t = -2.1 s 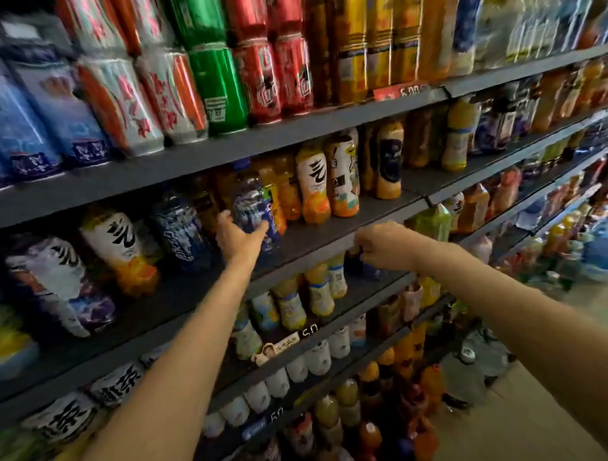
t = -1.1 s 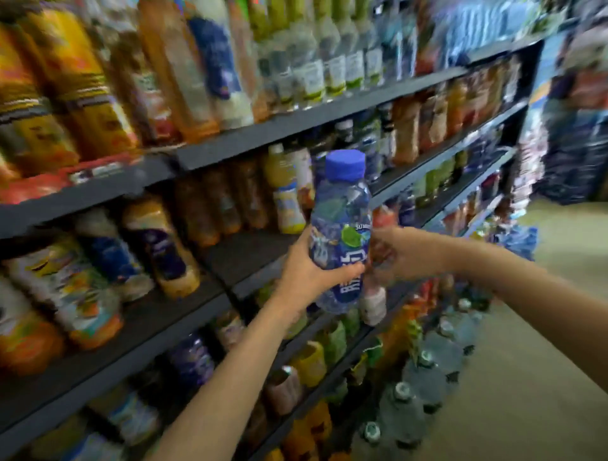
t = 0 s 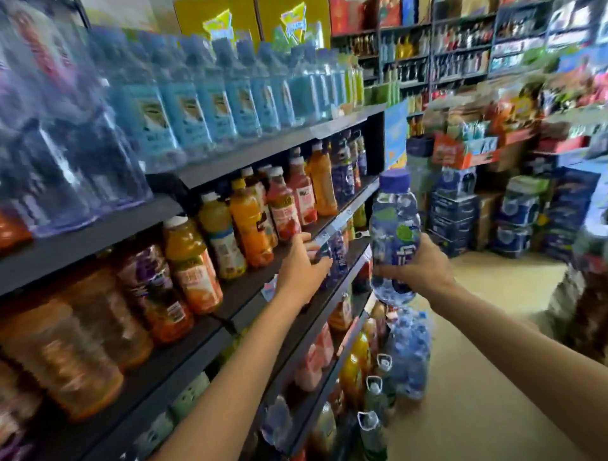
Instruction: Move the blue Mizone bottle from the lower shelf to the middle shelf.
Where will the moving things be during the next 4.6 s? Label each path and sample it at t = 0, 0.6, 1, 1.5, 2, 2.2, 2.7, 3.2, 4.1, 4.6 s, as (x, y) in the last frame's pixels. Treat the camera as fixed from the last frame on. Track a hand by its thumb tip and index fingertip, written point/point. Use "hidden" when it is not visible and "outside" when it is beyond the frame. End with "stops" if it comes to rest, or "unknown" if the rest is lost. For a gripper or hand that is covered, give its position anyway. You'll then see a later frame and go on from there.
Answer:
blue Mizone bottle with lime label: (394, 238) (380, 172) (352, 173) (348, 172) (335, 176) (330, 178) (314, 180) (308, 181) (313, 180) (313, 180)
orange beverage bottle with white cap: (322, 181) (322, 181) (321, 180) (318, 182) (309, 188) (306, 190) stops
left hand: (329, 255)/(313, 234) (345, 192)/(332, 185) (335, 188)/(314, 190) (330, 189)/(312, 192) (321, 196)/(306, 197) (318, 198)/(303, 199) (315, 197)/(298, 198) stops
right hand: (372, 271)/(396, 247) (369, 195)/(373, 192) (346, 194)/(346, 185) (345, 189)/(347, 179) (337, 193)/(335, 181) (330, 194)/(330, 182) (312, 196)/(318, 184) (312, 201)/(314, 189) (315, 170)/(313, 150) (318, 167)/(323, 152)

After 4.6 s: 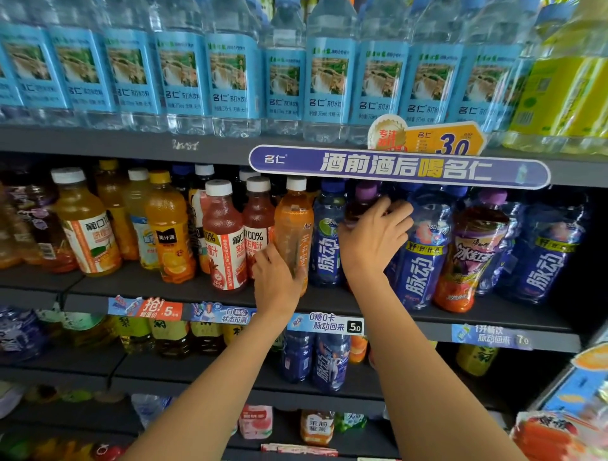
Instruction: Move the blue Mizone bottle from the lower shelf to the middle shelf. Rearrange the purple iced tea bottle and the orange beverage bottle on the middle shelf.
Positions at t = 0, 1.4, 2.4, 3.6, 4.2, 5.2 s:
purple iced tea bottle: (362, 233) outside outside outside outside outside
left hand: (302, 265)/(269, 239) outside outside outside outside outside
right hand: (347, 222)/(383, 204) outside outside outside/(6, 248) outside/(4, 229) outside

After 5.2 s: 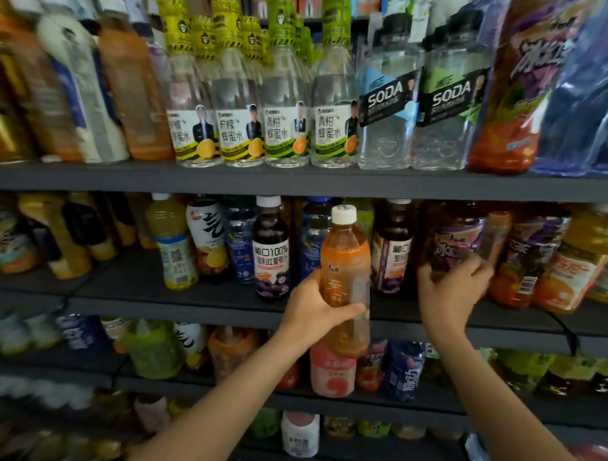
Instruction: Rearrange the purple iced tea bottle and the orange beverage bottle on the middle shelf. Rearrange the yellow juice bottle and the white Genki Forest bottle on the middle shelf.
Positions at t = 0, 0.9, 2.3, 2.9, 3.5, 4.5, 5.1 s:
orange beverage bottle with white cap: (346, 280) (87, 242) (135, 226) stops
yellow juice bottle with blue label: (172, 242) (172, 242) (179, 241) (84, 258) outside outside outside
left hand: (364, 305)/(344, 275) (90, 262)/(81, 235) (127, 260)/(117, 238) (84, 271)/(84, 248) outside outside outside
right hand: (426, 265)/(462, 254) (91, 276)/(97, 247) (162, 256)/(192, 258) (76, 293)/(107, 285) outside outside outside

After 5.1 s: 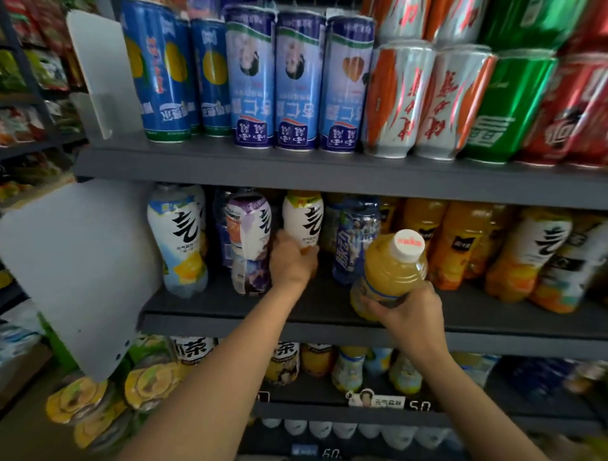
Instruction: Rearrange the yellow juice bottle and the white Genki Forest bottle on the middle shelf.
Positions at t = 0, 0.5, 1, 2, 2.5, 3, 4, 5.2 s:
yellow juice bottle with blue label: (388, 276) (387, 265) (296, 252) (269, 231) stops
orange and white Genki Forest bottle: (303, 228) (330, 234) (333, 229) stops
purple and white Genki Forest bottle: (249, 241) (249, 241) (249, 239) (287, 288) (445, 366) outside (523, 359) hidden
yellow juice bottle with blue label: (456, 362) (456, 362) (456, 362) (456, 362) (456, 362) (456, 362) (456, 362) (510, 349)
left hand: (315, 246)/(291, 234) (341, 249)/(316, 235) (268, 262)/(238, 250) (295, 340)/(287, 293) (435, 424)/(426, 368) (578, 451)/(542, 401) (495, 380)/(471, 361) (433, 355)/(423, 329)
right hand: (362, 298)/(384, 274) (361, 291)/(381, 268) (275, 272)/(309, 245) (298, 324)/(291, 295) (412, 391)/(426, 367) outside (512, 364)/(533, 361) (497, 349)/(518, 313)

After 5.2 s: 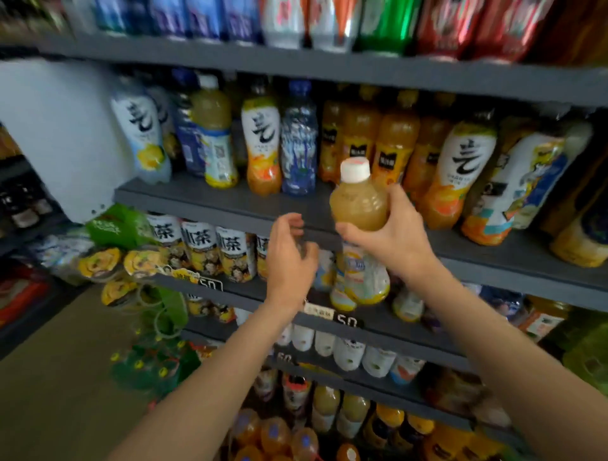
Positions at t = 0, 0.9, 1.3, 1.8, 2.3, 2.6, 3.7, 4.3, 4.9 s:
yellow juice bottle with blue label: (215, 133) (212, 129) (220, 131) (199, 120) hidden hidden hidden hidden hidden
yellow juice bottle with blue label: (360, 233) (207, 144) (220, 145) (215, 142) (224, 142) (222, 140) (217, 151) stops
white and blue Genki Forest bottle: (142, 130) (142, 130) (142, 130) (142, 130) (143, 127) (149, 131) (279, 236) (400, 334) (395, 319)
left hand: (309, 239)/(303, 216) (213, 160)/(208, 155) (217, 160)/(209, 150) (175, 160)/(167, 150) (148, 156)/(128, 143) (159, 151)/(140, 141) (270, 258)/(282, 245) (397, 366)/(385, 337) (354, 284)/(335, 271)
right hand: (336, 224)/(370, 199) (185, 127)/(222, 109) (190, 119)/(238, 123) (188, 117)/(232, 124) (205, 161)/(231, 153) (201, 163)/(233, 156) (270, 238)/(288, 223) (380, 330)/(412, 315) (372, 332)/(402, 309)

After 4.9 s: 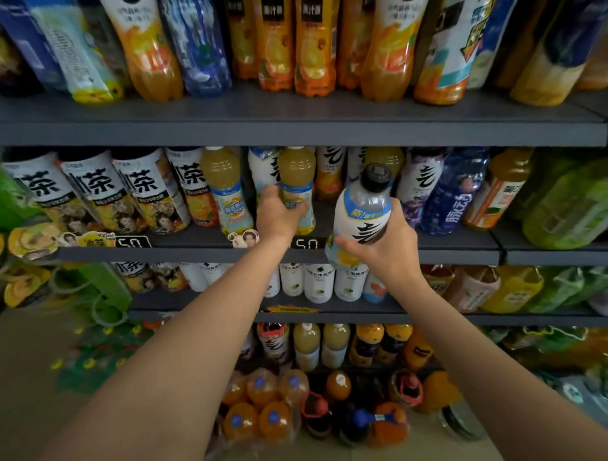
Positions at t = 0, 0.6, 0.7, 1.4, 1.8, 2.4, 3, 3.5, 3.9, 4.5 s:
yellow juice bottle with blue label: (74, 46) (74, 46) (74, 46) (74, 46) (74, 46) (74, 46) (74, 46) (74, 46) (65, 15) (36, 0)
white and blue Genki Forest bottle: (359, 217) (361, 196) (349, 194) (277, 197) (263, 191) (262, 195) hidden hidden hidden hidden
yellow juice bottle with blue label: (297, 188) (298, 198) (283, 203) (202, 215) (203, 208) (188, 216) outside (85, 22) (91, 30) (85, 29)
left hand: (307, 197)/(283, 189) (314, 213)/(292, 195) (303, 217)/(281, 202) (222, 228)/(201, 213) (224, 220)/(205, 207) (207, 229)/(192, 213) outside (7, 23)/(7, 20) (77, 44)/(70, 24) (68, 49)/(34, 40)
right hand: (336, 238)/(366, 204) (341, 217)/(366, 184) (331, 216)/(355, 180) (258, 202)/(289, 180) (243, 198)/(276, 181) (247, 214)/(283, 199) outside (43, 54)/(82, 14) (54, 57)/(99, 24) (44, 58)/(97, 25)

